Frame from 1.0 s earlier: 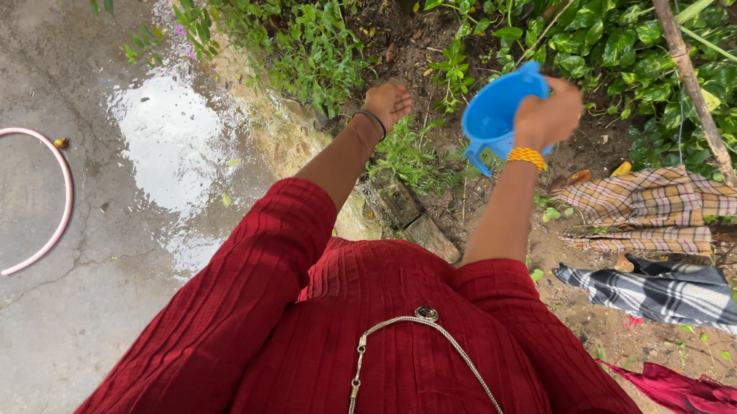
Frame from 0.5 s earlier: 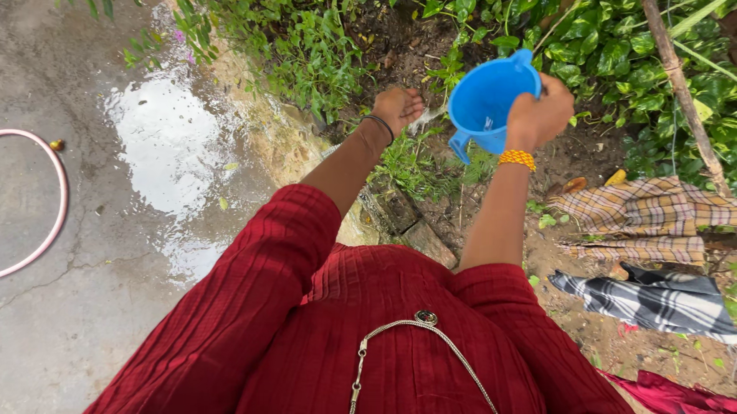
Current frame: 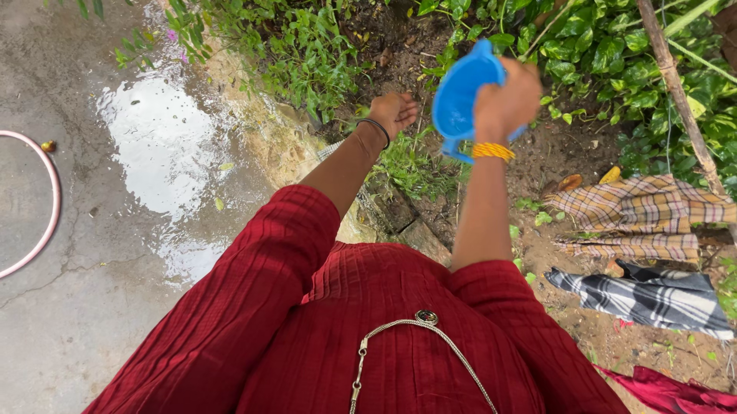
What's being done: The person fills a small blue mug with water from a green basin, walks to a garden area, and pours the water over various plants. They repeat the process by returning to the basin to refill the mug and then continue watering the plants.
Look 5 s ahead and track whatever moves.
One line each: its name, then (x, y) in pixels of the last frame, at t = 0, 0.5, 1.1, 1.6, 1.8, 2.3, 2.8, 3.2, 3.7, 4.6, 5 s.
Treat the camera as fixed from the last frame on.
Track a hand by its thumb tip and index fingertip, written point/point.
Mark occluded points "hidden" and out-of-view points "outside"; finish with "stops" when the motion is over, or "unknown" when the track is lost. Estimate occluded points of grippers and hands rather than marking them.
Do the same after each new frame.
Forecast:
small blue plastic mug: (472, 101) (494, 109) (453, 91) (508, 124) (488, 121) (473, 51) (476, 114) (474, 40) (487, 88) (429, 71) (409, 46)
left hand: (404, 101)/(411, 97) (402, 94)/(408, 89) (401, 90)/(408, 87) (400, 88)/(406, 83) (400, 87)/(406, 83) (409, 68)/(418, 66) (401, 82)/(408, 81) (409, 80)/(414, 82) (403, 70)/(407, 74) (419, 100)/(423, 94) (399, 88)/(415, 78)
right hand: (501, 88)/(503, 66) (531, 104)/(536, 81) (484, 78)/(488, 55) (543, 118)/(550, 99) (521, 104)/(525, 87) (510, 36)/(512, 11) (508, 101)/(510, 79) (470, 16)/outside (526, 80)/(523, 55) (465, 94)/(453, 91) (439, 89)/(432, 87)

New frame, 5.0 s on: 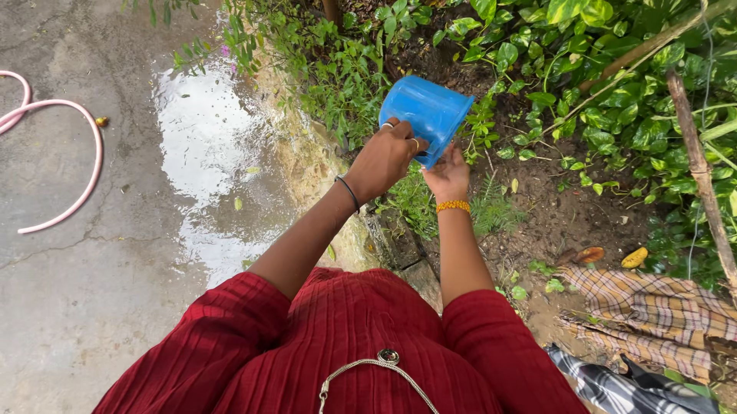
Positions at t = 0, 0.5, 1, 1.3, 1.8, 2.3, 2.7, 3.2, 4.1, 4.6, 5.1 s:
small blue plastic mug: (425, 116) (412, 116) (431, 139) (500, 148) (606, 142) (584, 130) (533, 140) (521, 137) (546, 164) (473, 258) outside
left hand: (409, 153)/(426, 146) (392, 132)/(398, 130) (424, 134)/(431, 136) (523, 148)/(525, 128) (636, 171)/(657, 164) (605, 149)/(633, 132) (554, 142)/(588, 133) (547, 143)/(566, 130) (561, 181)/(593, 173) (466, 242)/(477, 220) outside/(423, 401)
right hand: (459, 148)/(452, 145) (484, 124)/(478, 132) (498, 141)/(484, 142) (540, 156)/(532, 147) (612, 144)/(598, 122) (602, 163)/(591, 159) (616, 154)/(606, 152) (551, 156)/(540, 151) (580, 141)/(563, 129) (543, 251)/(533, 242) outside

